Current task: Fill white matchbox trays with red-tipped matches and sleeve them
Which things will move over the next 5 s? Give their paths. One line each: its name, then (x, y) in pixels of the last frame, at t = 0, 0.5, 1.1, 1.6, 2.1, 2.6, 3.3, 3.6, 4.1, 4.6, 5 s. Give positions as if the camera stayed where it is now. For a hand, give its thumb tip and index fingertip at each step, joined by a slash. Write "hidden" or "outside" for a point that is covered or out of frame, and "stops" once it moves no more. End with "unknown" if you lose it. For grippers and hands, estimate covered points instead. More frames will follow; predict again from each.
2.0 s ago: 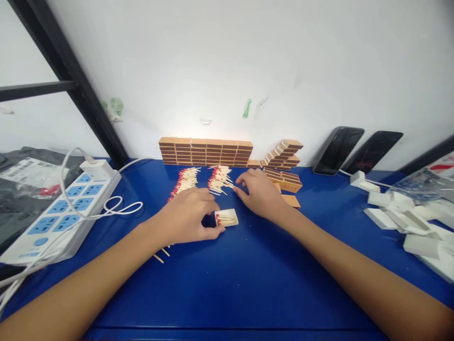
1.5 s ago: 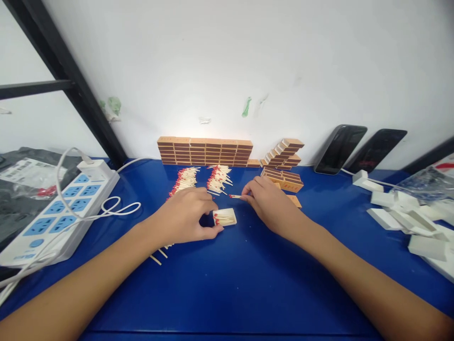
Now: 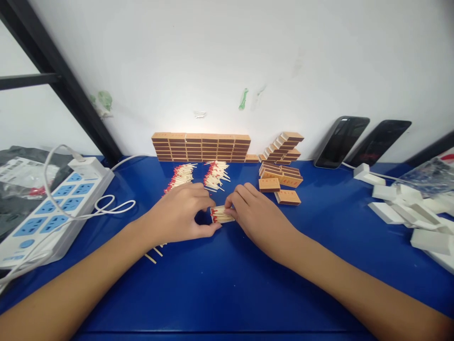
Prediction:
white matchbox tray: (223, 214) (218, 216) (218, 218) (224, 221) (225, 224) (225, 224) (220, 213) (216, 210) (217, 211) (222, 219) (220, 217)
red-tipped match: hidden hidden hidden hidden (215, 187) (212, 188) (216, 191) (214, 208) hidden hidden hidden
left hand: (219, 221)/(212, 215) (220, 223)/(211, 218) (219, 225)/(211, 219) (219, 227)/(211, 219) (222, 233)/(211, 225) (219, 232)/(209, 224) (215, 222)/(207, 215) (215, 218)/(202, 213) (214, 219)/(204, 213) (217, 227)/(207, 221) (216, 226)/(209, 217)
right hand: (226, 207)/(229, 209) (218, 218)/(221, 221) (222, 217)/(225, 222) (231, 212)/(231, 214) (214, 188)/(214, 188) (213, 189)/(214, 188) (224, 190)/(228, 194) (223, 206)/(223, 210) (227, 205)/(225, 210) (216, 188)/(213, 188) (219, 189)/(219, 192)

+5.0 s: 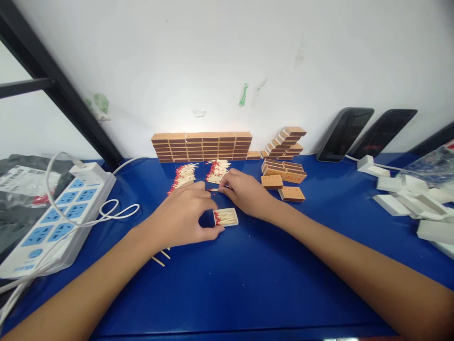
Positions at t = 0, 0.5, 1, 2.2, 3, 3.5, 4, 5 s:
white matchbox tray: (226, 217) (221, 209) stops
red-tipped match: (214, 190) (232, 190) (228, 196) (226, 198) (222, 204) (221, 208) hidden hidden
left hand: (222, 226)/(214, 218) (218, 218)/(210, 210) (219, 216)/(210, 208) (219, 215)/(209, 208) (220, 216)/(210, 209) (220, 216)/(211, 210) (220, 218)/(211, 211) (218, 219)/(208, 212)
right hand: (223, 188)/(222, 191) (239, 187)/(240, 191) (235, 193)/(237, 196) (234, 195)/(239, 198) (230, 198)/(233, 200) (231, 205)/(229, 208) (225, 186)/(227, 188) (217, 185)/(216, 184)

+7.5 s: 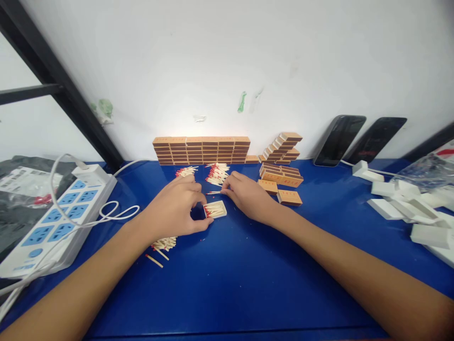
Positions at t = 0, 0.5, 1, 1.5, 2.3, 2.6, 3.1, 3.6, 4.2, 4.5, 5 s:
red-tipped match: (214, 192) (212, 192) (214, 203) (214, 208) hidden hidden hidden hidden hidden hidden hidden
right hand: (223, 189)/(223, 193) (221, 190)/(221, 193) (224, 201)/(227, 207) (220, 206)/(221, 208) (223, 210)/(222, 214) (224, 212)/(221, 218) (224, 209)/(222, 214) (224, 209)/(221, 216) (224, 210)/(222, 213) (225, 206)/(225, 210) (223, 208)/(218, 213)

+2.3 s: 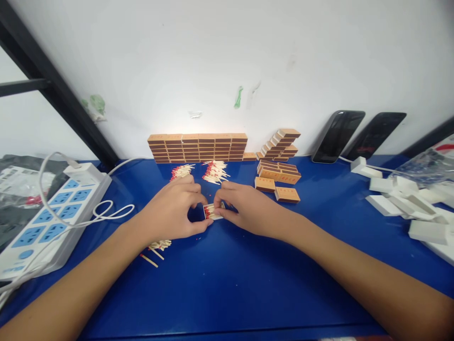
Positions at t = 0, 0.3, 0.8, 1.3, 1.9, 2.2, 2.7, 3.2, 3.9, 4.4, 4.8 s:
white matchbox tray: (213, 212) (214, 213) (214, 212) (214, 212) (214, 212) (216, 211) (215, 212) (216, 213) (238, 244) (235, 238) (224, 221)
left hand: (212, 219)/(204, 212) (212, 220)/(205, 213) (211, 219)/(204, 212) (212, 220)/(205, 213) (211, 220)/(204, 212) (211, 220)/(205, 210) (210, 220)/(204, 211) (211, 220)/(204, 212) (228, 256)/(223, 243) (225, 249)/(222, 236) (216, 231)/(212, 219)
right hand: (219, 209)/(219, 212) (220, 211)/(218, 217) (220, 207)/(219, 212) (221, 208)/(217, 214) (220, 208)/(219, 212) (221, 204)/(222, 209) (220, 207)/(215, 211) (217, 207)/(219, 208) (194, 192)/(198, 192) (218, 183)/(218, 187) (217, 184)/(218, 186)

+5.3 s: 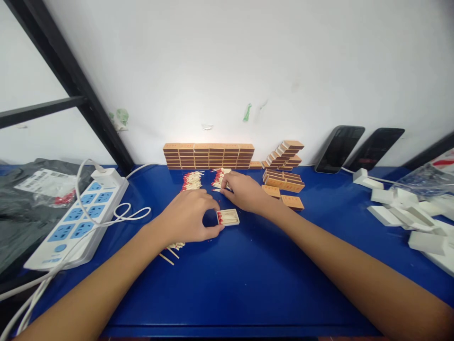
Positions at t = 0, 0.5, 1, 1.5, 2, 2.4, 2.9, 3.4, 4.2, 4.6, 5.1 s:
white matchbox tray: (228, 217) (223, 212) (222, 211) (222, 211) (221, 211) (221, 211) (219, 207) (221, 210) stops
red-tipped match: (217, 190) (224, 188) (220, 206) hidden hidden hidden hidden hidden hidden hidden hidden
red-tipped match: hidden hidden hidden hidden (217, 187) (217, 190) (219, 204) hidden hidden hidden hidden
left hand: (221, 225)/(217, 217) (216, 219)/(213, 210) (216, 217)/(212, 210) (215, 219)/(212, 209) (215, 218)/(211, 210) (214, 217)/(212, 209) (213, 214)/(210, 206) (214, 215)/(212, 208) (215, 218)/(211, 209) (215, 218)/(210, 209) (218, 218)/(209, 212)
right hand: (223, 190)/(224, 190) (229, 189)/(230, 193) (228, 206)/(227, 209) (225, 193)/(224, 198) (223, 188)/(220, 190) (225, 189)/(225, 192) (227, 204)/(228, 208) (226, 205)/(228, 206) (225, 206)/(220, 211) stops

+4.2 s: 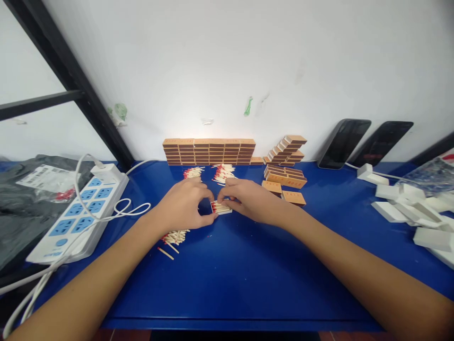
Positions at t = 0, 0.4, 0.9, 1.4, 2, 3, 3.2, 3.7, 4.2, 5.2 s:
white matchbox tray: (221, 207) (221, 207) (220, 207) (221, 208) (221, 207) (221, 208) (222, 206) (224, 205) (224, 203) (225, 198)
orange matchbox sleeve: (272, 187) (272, 187) (272, 187) (272, 187) (272, 187) (272, 187) (271, 186) (270, 185) (266, 198) (245, 196)
left hand: (215, 214)/(211, 205) (215, 214)/(210, 205) (218, 214)/(209, 208) (217, 214)/(209, 209) (217, 214)/(207, 209) (218, 214)/(210, 207) (217, 215)/(212, 206) (219, 213)/(215, 204) (220, 210)/(215, 202) (219, 206)/(218, 197)
right hand: (225, 201)/(220, 207) (225, 202)/(219, 207) (222, 203)/(222, 205) (224, 203)/(221, 207) (224, 205)/(224, 207) (221, 207)/(224, 209) (229, 194)/(234, 196) (270, 192)/(277, 191) (269, 206)/(268, 196) (248, 203)/(238, 195)

